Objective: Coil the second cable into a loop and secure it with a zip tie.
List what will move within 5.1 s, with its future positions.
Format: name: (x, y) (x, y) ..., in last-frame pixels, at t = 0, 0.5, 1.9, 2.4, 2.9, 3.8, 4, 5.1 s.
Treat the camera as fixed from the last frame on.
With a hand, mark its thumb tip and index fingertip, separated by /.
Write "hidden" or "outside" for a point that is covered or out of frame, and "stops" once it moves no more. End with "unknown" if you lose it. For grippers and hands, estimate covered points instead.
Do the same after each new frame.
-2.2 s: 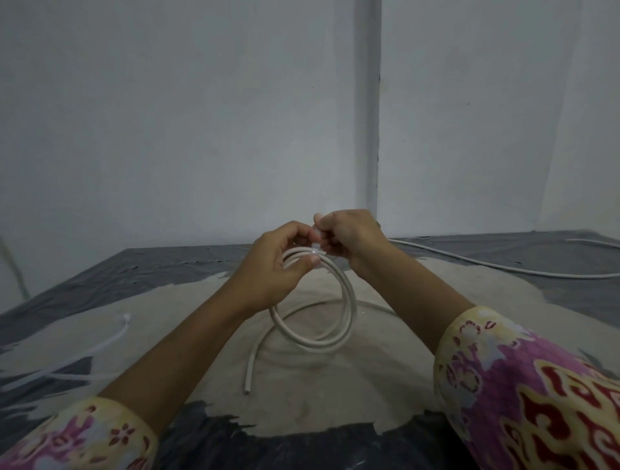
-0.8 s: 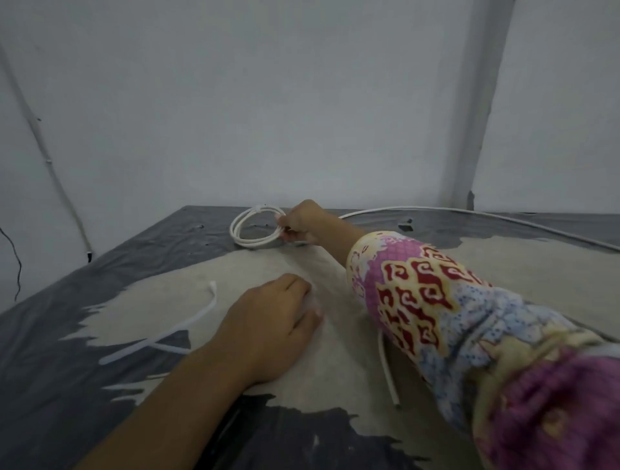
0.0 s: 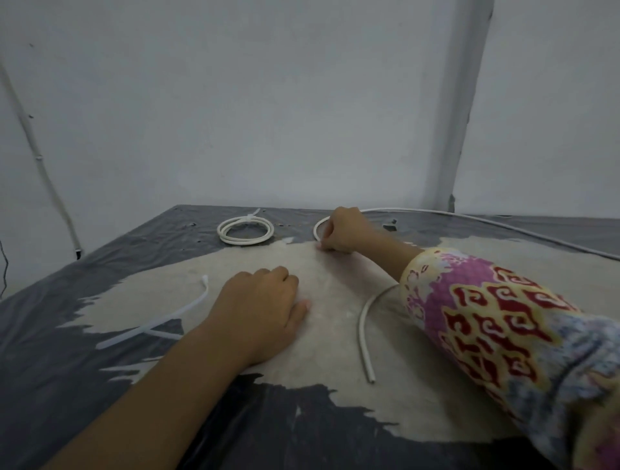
white cable: (499, 224) outside outside outside outside outside outside (583, 178)
left hand: (318, 289)/(301, 279) (342, 240)/(337, 256) (411, 163)/(442, 175) (350, 155)/(388, 179) (416, 188)/(436, 226) (373, 148)/(409, 165) (377, 166)/(410, 184) (452, 162)/(460, 175)
right hand: (318, 244)/(328, 235) (363, 244)/(372, 245) (426, 216)/(412, 227) (427, 224)/(413, 228) (458, 188)/(466, 178) (453, 231)/(449, 241) (437, 241)/(426, 249) (492, 188)/(463, 201)

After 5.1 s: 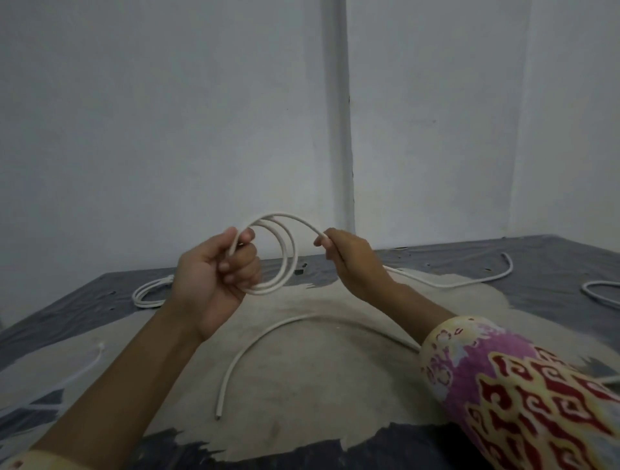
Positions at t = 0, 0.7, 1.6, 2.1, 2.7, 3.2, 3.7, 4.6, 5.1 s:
white cable: (289, 242) (262, 280) (281, 295) (290, 271) (290, 195) (301, 244) (290, 279) (281, 281) (281, 275)
left hand: (244, 232)/(248, 241) (253, 264)/(272, 274) (274, 267)/(276, 264) (260, 235)/(266, 249) (319, 277)/(339, 293) (258, 249)/(267, 240) (251, 263)/(261, 225) (243, 245)/(265, 262) (257, 261)/(268, 273)
right hand: (323, 238)/(317, 247) (279, 276)/(262, 287) (278, 272)/(287, 277) (291, 224)/(290, 247) (321, 183)/(310, 193) (326, 230)/(323, 239) (297, 250)/(299, 270) (290, 253)/(283, 267) (296, 237)/(273, 254)

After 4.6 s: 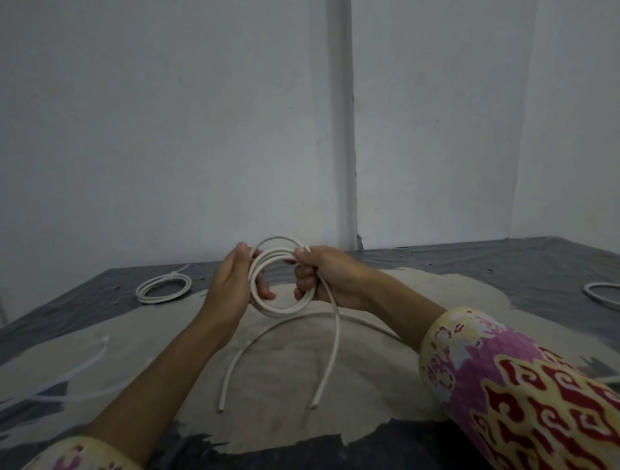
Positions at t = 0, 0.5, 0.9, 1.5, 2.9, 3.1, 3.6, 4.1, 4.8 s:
white cable: (284, 278) (284, 272) (288, 279) (314, 230) (291, 279) (280, 281) (288, 285) (288, 289) (285, 290)
left hand: (246, 242)/(268, 259) (259, 258)/(270, 270) (263, 256)/(268, 274) (267, 254)/(270, 270) (271, 268)/(280, 260) (254, 273)/(260, 269) (273, 263)/(267, 269) (270, 263)/(264, 262) (271, 264)/(268, 242)
right hand: (292, 250)/(285, 264) (299, 234)/(276, 251) (300, 230)/(277, 259) (339, 218)/(331, 227) (304, 250)/(301, 259) (293, 251)/(283, 257) (291, 245)/(270, 250) (291, 248)/(292, 256) (290, 256)/(272, 253)

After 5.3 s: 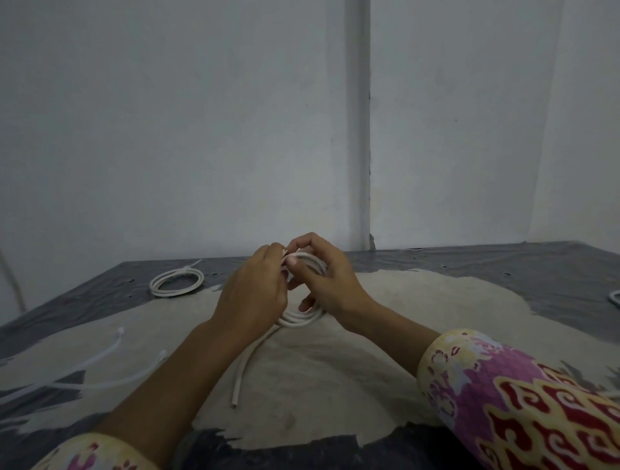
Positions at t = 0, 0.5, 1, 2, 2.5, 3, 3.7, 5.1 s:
white cable: (298, 289) (296, 286) (196, 291) (182, 293) (299, 284) (308, 299) stops
white zip tie: (108, 385) (108, 385) (108, 385) (183, 333) (312, 270) (313, 257) (305, 265) (311, 264)
left hand: (284, 260)/(287, 257) (286, 256)/(290, 248) (183, 255)/(185, 277) (159, 260)/(169, 274) (291, 249)/(293, 254) (304, 262)/(303, 282) (321, 274)/(311, 265) (314, 277)/(303, 275)
right hand: (285, 256)/(285, 252) (293, 242)/(293, 249) (208, 243)/(205, 249) (210, 327)/(202, 326) (309, 217)/(307, 208) (314, 223)/(310, 210) (304, 256)/(306, 245) (303, 257)/(301, 272)

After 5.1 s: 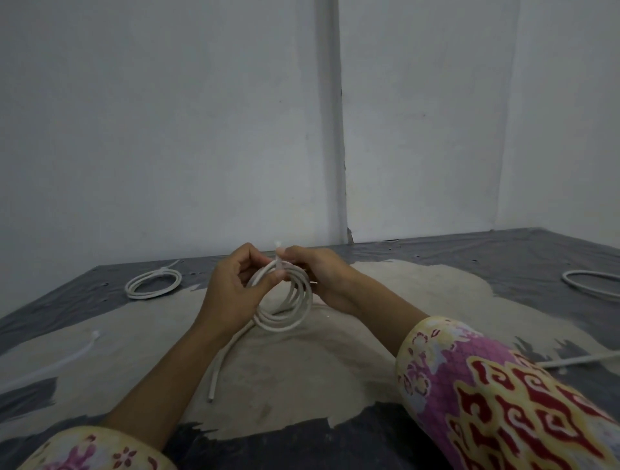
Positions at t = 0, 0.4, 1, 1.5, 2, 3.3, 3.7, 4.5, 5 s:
white cable: (281, 297) (281, 299) (283, 300) (289, 302) (290, 300) (269, 280) (261, 272) (263, 259) (278, 262)
white zip tie: (279, 258) (278, 259) (276, 257) (282, 260) (282, 257) (263, 266) (253, 261) (252, 261) (267, 267)
left hand: (286, 270)/(275, 269) (279, 263)/(273, 265) (278, 263)/(273, 246) (286, 267)/(282, 246) (287, 265)/(284, 246) (242, 252)/(240, 242) (232, 251)/(225, 243) (233, 249)/(223, 240) (256, 246)/(251, 230)
right hand: (276, 252)/(274, 266) (275, 249)/(286, 237) (284, 246)/(287, 249) (282, 253)/(283, 251) (285, 247)/(286, 248) (305, 310)/(277, 301) (285, 299)/(271, 289) (296, 247)/(288, 242) (301, 250)/(293, 247)

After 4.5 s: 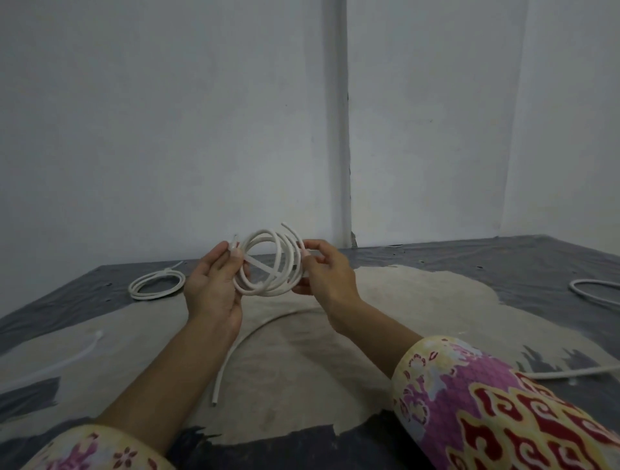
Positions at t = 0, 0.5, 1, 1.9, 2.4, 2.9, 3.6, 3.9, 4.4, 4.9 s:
white cable: (268, 262) (284, 266) (285, 277) (283, 284) (288, 283) (282, 286) (290, 290) (297, 290) (297, 292) (301, 294)
white zip tie: (258, 264) (273, 270) (273, 274) (278, 275) (286, 275) (280, 253) (296, 245) (305, 236) (295, 245) (297, 247)
left hand: (239, 251)/(230, 242) (263, 248)/(258, 233) (277, 257)/(273, 239) (280, 248)/(280, 228) (286, 249)/(286, 232) (287, 258)/(286, 237) (296, 265)/(295, 241) (301, 266)/(296, 232) (301, 268)/(294, 232) (302, 271)/(300, 240)
right hand: (302, 251)/(294, 245) (307, 253)/(299, 251) (296, 244)/(283, 245) (287, 243)/(281, 249) (291, 238)/(290, 245) (294, 239)/(290, 254) (295, 247)/(300, 241) (303, 233)/(313, 248) (299, 238)/(289, 233) (299, 245)/(289, 238)

